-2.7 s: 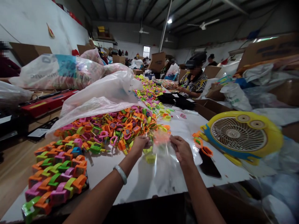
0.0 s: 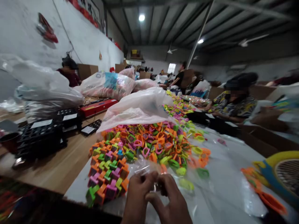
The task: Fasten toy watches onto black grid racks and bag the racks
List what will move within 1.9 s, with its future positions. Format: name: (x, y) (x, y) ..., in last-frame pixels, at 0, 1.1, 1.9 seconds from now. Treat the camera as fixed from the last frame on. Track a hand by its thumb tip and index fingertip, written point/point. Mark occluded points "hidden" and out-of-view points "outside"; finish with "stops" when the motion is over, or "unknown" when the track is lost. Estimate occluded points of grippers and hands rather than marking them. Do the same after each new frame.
clear plastic bag: (149, 173) (151, 164) (112, 89)
left hand: (156, 168)/(150, 177) (146, 134)/(148, 138) (77, 101)/(81, 96)
right hand: (152, 187)/(155, 184) (160, 148)/(155, 127) (125, 118)/(124, 111)

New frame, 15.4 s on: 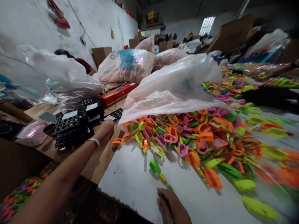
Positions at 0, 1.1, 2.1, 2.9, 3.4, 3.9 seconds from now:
black grid rack: (114, 116) (146, 199) (164, 209) (162, 205) (163, 205) (164, 207)
green toy watch: (156, 167) (176, 164) (173, 172) (151, 169) (150, 165) (150, 166)
orange toy watch: hidden hidden (145, 147) (145, 147) (145, 147) (160, 159)
left hand: (117, 124)/(114, 122) (144, 165)/(148, 172) (153, 193)/(148, 177) (148, 183)/(147, 172) (148, 185)/(146, 173) (149, 177)/(148, 173)
right hand: (161, 200)/(157, 192) (171, 177)/(174, 181) (154, 181)/(156, 177) (148, 172)/(146, 171) (156, 155)/(156, 155) (151, 169)/(152, 169)

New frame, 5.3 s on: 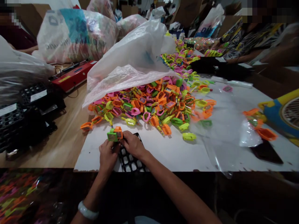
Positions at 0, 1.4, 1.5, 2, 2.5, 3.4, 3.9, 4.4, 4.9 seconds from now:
green toy watch: (112, 136) (109, 133) (109, 134) (111, 136) (111, 134) (113, 135) (117, 137) (120, 135) (118, 136)
orange toy watch: (118, 132) (115, 131) (116, 132) (117, 133) (118, 131) (119, 131) (123, 132) stops
yellow toy watch: (130, 121) (130, 121) (130, 121) (130, 121) (130, 121) (130, 121) (130, 121) (130, 121) (140, 132)
right hand: (120, 139)/(120, 139) (120, 139)/(119, 138) (119, 139)/(119, 139) (120, 139)/(118, 138) (121, 139)/(118, 138) (131, 132)/(129, 130) (126, 120)/(125, 120) (128, 122)/(130, 120) (147, 135)/(148, 135)

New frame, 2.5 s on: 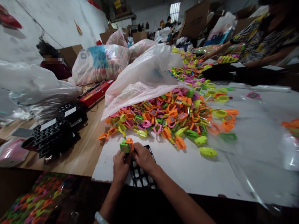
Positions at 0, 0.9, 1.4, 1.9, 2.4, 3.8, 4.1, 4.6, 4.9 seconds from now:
black grid rack: (142, 170) (146, 170) (147, 173) (147, 171) (147, 173) (145, 175) (146, 172) (136, 171) (142, 171)
green toy watch: (124, 147) (126, 148) (130, 150) (132, 148) (130, 149) (131, 151) (128, 151) hidden hidden
orange toy watch: (130, 144) (132, 144) (135, 145) (137, 142) (136, 144) (137, 147) (135, 147) hidden hidden
yellow toy watch: (142, 133) (142, 133) (142, 134) (141, 134) (151, 146) (142, 147) (141, 145) (133, 145) hidden
orange toy watch: (166, 133) (166, 133) (166, 133) (166, 133) (166, 133) (166, 133) (166, 133) (164, 136) (154, 138)
left hand: (129, 155)/(131, 153) (129, 155)/(131, 154) (130, 157)/(132, 156) (130, 156)/(132, 156) (130, 157)/(132, 156) (133, 155)/(134, 155) (132, 154)/(133, 154) (129, 139)/(132, 135) (142, 139)/(140, 142)
right hand: (133, 152)/(130, 151) (143, 146)/(140, 144) (138, 133)/(137, 133) (140, 136)/(142, 133) (159, 149)/(160, 149) (141, 151)/(141, 150) (171, 139)/(174, 140) (168, 144)/(171, 145) (146, 147)/(147, 146)

